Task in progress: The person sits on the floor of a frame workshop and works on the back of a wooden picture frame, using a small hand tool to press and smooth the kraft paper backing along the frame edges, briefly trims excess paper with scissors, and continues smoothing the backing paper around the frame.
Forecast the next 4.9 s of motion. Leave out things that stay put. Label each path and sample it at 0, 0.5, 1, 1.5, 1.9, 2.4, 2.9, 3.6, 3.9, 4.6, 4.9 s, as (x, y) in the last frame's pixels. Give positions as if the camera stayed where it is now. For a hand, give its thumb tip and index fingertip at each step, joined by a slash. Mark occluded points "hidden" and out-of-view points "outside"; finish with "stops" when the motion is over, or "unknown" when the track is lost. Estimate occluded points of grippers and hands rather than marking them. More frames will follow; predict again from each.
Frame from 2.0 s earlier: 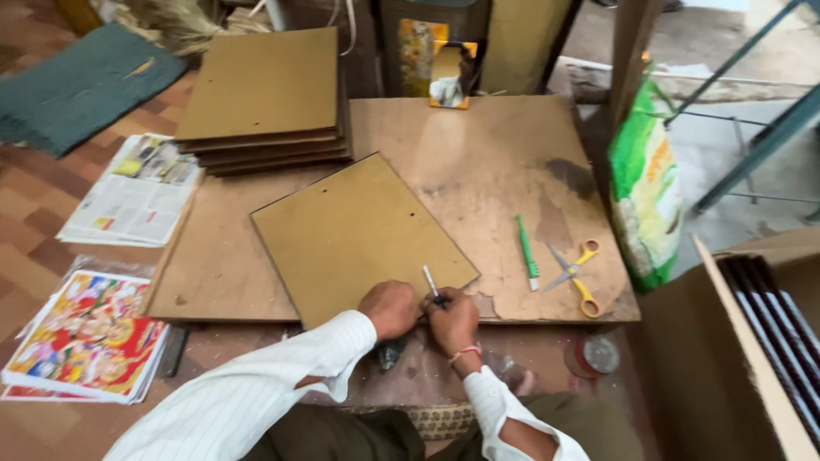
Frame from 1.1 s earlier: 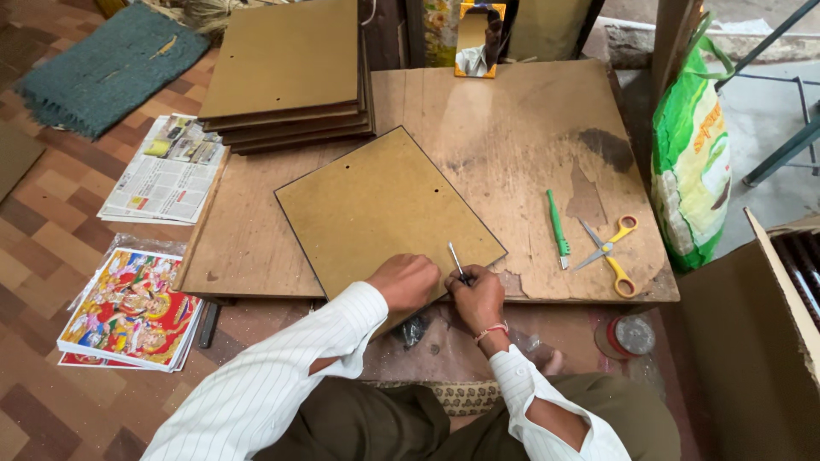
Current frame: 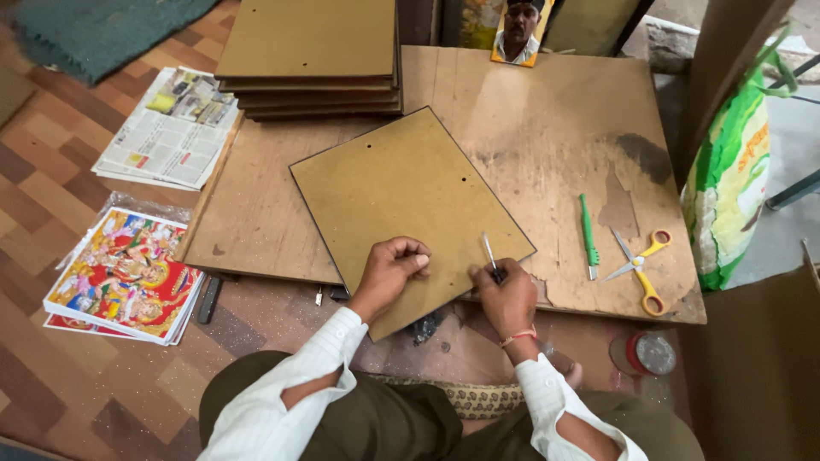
black-handled screwdriver: (495, 265) (492, 273) (488, 268) (484, 270) (469, 280) (468, 281) (475, 278) stops
left hand: (424, 255)/(428, 253) (437, 263)/(441, 260) (452, 288)/(455, 280) (447, 283)/(452, 275) (446, 283)/(450, 277) (447, 278)/(451, 278) (447, 281)/(452, 278) (448, 285)/(452, 282) (449, 287)/(455, 284) (448, 282)/(453, 282) (450, 278)/(453, 278)
right hand: (472, 270)/(488, 275) (479, 274)/(493, 276) (478, 273)/(484, 275) (474, 276)/(479, 275) (465, 288)/(468, 282) stops

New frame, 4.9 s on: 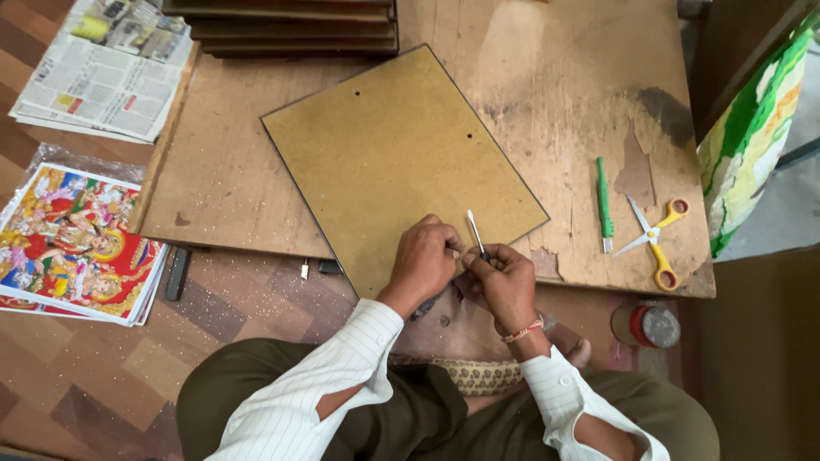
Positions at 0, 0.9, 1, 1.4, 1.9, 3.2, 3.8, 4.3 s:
black-handled screwdriver: (482, 247) (485, 247) (487, 245) (512, 260) (493, 251) (487, 249) (483, 247) (490, 251)
right hand: (468, 257)/(470, 255) (472, 255)/(472, 252) (477, 254)/(477, 247) (511, 267)/(510, 248) (497, 251)/(517, 218) (486, 248)/(504, 218) (477, 251)/(494, 212) (488, 248)/(504, 218)

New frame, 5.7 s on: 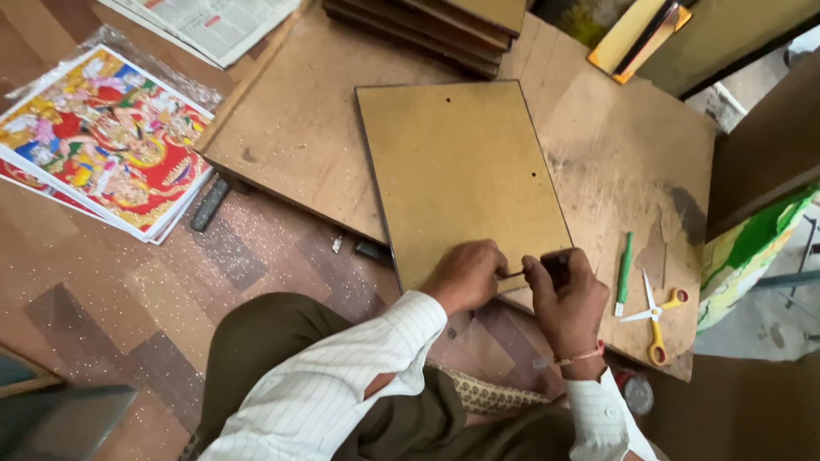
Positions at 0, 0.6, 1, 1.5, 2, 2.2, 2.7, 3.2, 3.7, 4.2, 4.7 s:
black-handled screwdriver: (537, 266) (538, 272) (534, 269) (535, 274) (538, 274) (539, 270) (537, 269) (541, 265) (549, 313) (547, 311) (534, 308)
left hand: (490, 273)/(504, 271) (516, 283)/(516, 275) (511, 280)/(515, 275) (518, 280)/(520, 275) (519, 284)/(519, 277) (521, 281)/(520, 272) (518, 282)/(518, 273) (508, 271)/(516, 263) (489, 297)/(490, 291) (478, 297)/(491, 287) (460, 288)/(466, 278)
right hand: (529, 261)/(547, 266) (530, 254)/(550, 263) (534, 262)/(542, 246) (536, 264)/(541, 249) (536, 262)/(547, 258) (532, 253)/(545, 261) (526, 254)/(545, 259) (549, 260)/(564, 243) (573, 299)/(574, 292) (568, 295)/(566, 289) (557, 292)/(552, 291)

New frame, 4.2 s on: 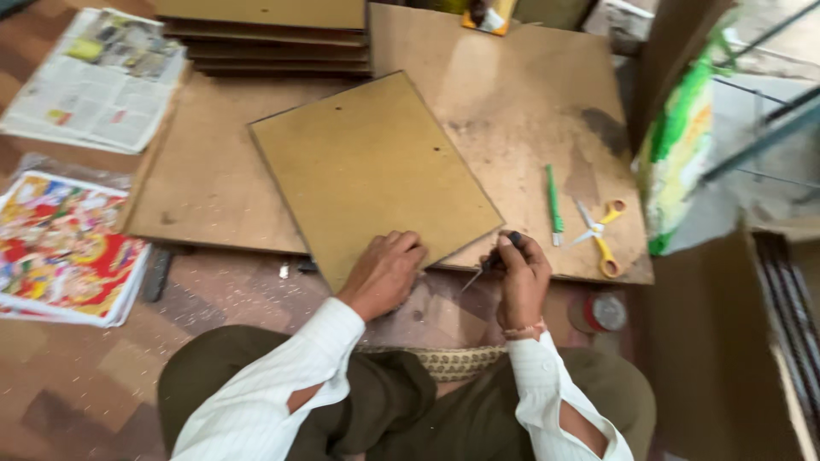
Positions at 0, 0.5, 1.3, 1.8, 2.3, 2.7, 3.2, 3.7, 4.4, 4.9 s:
black-handled screwdriver: (489, 261) (477, 263) (449, 273) (451, 248) (407, 223) (411, 223) (415, 228) (413, 231) (416, 229) (434, 230)
left hand: (416, 270)/(423, 257) (403, 268)/(405, 257) (393, 252)/(394, 252) (393, 268)/(396, 253) (404, 242)/(409, 232) (406, 242)/(411, 234) (410, 244)/(414, 235) (409, 244)/(415, 237) (413, 243)/(408, 239) (392, 249)/(403, 237)
right hand: (502, 240)/(500, 236) (491, 240)/(489, 242) (459, 254)/(457, 252) (468, 233)/(480, 211) (405, 222)/(409, 199) (408, 224)/(412, 201) (415, 222)/(416, 204) (412, 226)/(411, 204) (405, 230)/(406, 203) (446, 224)/(432, 190)

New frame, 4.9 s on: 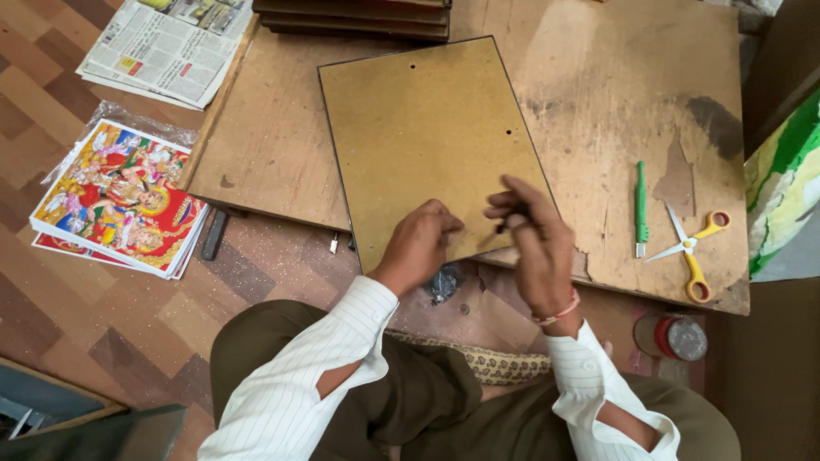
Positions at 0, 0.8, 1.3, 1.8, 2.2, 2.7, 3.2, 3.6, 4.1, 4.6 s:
picture frame with brown backing: (436, 151) (436, 151) (436, 151) (436, 151) (441, 154) (439, 154) (453, 171) stops
black-handled screwdriver: (504, 225) (626, 234) (685, 238) (640, 256) (598, 273) (550, 292) (547, 298) hidden hidden hidden
yellow-handled scissors: (688, 243) (687, 242) (711, 230) (616, 231) (615, 235) (562, 229) (563, 233) (576, 227) (597, 226) (602, 225)
left hand: (450, 237)/(463, 225) (452, 235)/(450, 231) (446, 240)/(450, 238) (466, 241)/(470, 233) (489, 229)/(480, 221) (400, 240)/(358, 195) (480, 249)/(482, 245) (487, 250)/(484, 251) (488, 246)/(486, 244) (489, 245)/(488, 240)
right hand: (519, 220)/(508, 179) (680, 235)/(703, 247) (696, 224)/(696, 226) (606, 231)/(609, 225) (605, 226)/(604, 226) (551, 230)/(552, 219) (551, 235)/(554, 226) (563, 227)/(569, 215) (580, 224)/(580, 212) (587, 222)/(587, 211)

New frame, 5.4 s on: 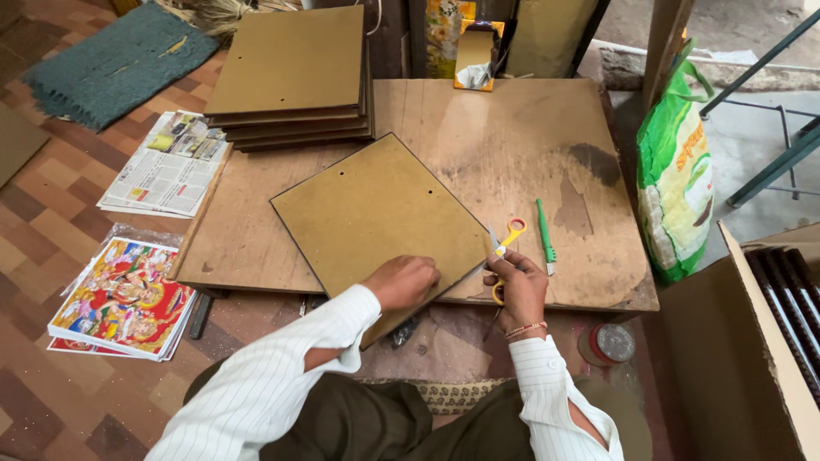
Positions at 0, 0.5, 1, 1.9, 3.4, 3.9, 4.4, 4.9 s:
black-handled screwdriver: (501, 306) (497, 314) (496, 316) (490, 321) (464, 290) (471, 286) (469, 286) (457, 288)
yellow-handled scissors: (500, 251) (498, 254) (496, 255) (492, 269) (470, 289) (477, 280) (476, 278) (458, 281)
left hand: (427, 283)/(429, 284) (433, 282)/(432, 277) (428, 287)/(425, 286) (380, 265)/(379, 263) (424, 292)/(430, 287) (425, 286)/(431, 282) (428, 281)/(434, 281) (429, 272)/(430, 273)
right hand: (493, 258)/(494, 252) (489, 262)/(494, 254) (489, 262)/(495, 255) (475, 272)/(486, 269) (453, 289)/(456, 284) (459, 282)/(464, 279) (458, 281)/(460, 279) (448, 279)/(450, 276)

